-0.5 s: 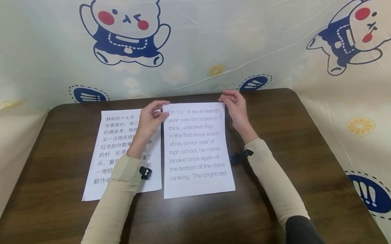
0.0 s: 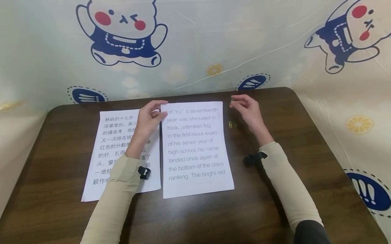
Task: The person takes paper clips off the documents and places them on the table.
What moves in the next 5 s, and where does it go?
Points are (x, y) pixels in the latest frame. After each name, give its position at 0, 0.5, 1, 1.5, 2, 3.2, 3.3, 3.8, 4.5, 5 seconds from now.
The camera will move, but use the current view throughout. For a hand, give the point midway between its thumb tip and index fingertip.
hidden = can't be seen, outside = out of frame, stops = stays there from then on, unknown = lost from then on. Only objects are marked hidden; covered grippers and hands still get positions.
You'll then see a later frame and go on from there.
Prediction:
green paper clip: (231, 104) (240, 112) (240, 121) (240, 123) (241, 124) hidden hidden hidden hidden hidden
right hand: (227, 99) (235, 108) (235, 118) (236, 120) (237, 119) (216, 99) (215, 98) (206, 97) (191, 96) (180, 98)

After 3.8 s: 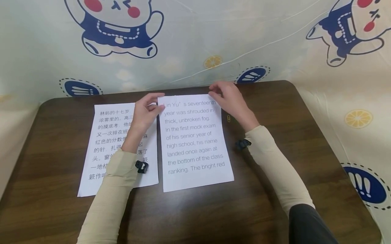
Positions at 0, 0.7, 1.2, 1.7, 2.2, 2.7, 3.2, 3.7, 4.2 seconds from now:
right hand: (204, 91) (189, 90) (178, 92) (172, 95) stops

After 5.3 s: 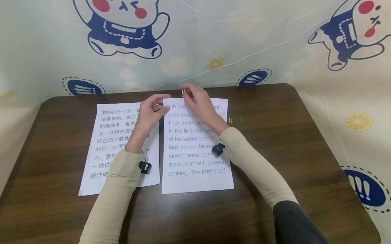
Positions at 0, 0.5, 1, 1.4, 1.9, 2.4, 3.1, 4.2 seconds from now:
white paper clip: (183, 93) (194, 89) (214, 88) (231, 94) (243, 105) (247, 115) stops
right hand: (175, 89) (186, 86) (209, 85) (225, 91) (238, 103) (242, 113) (244, 113) (245, 115)

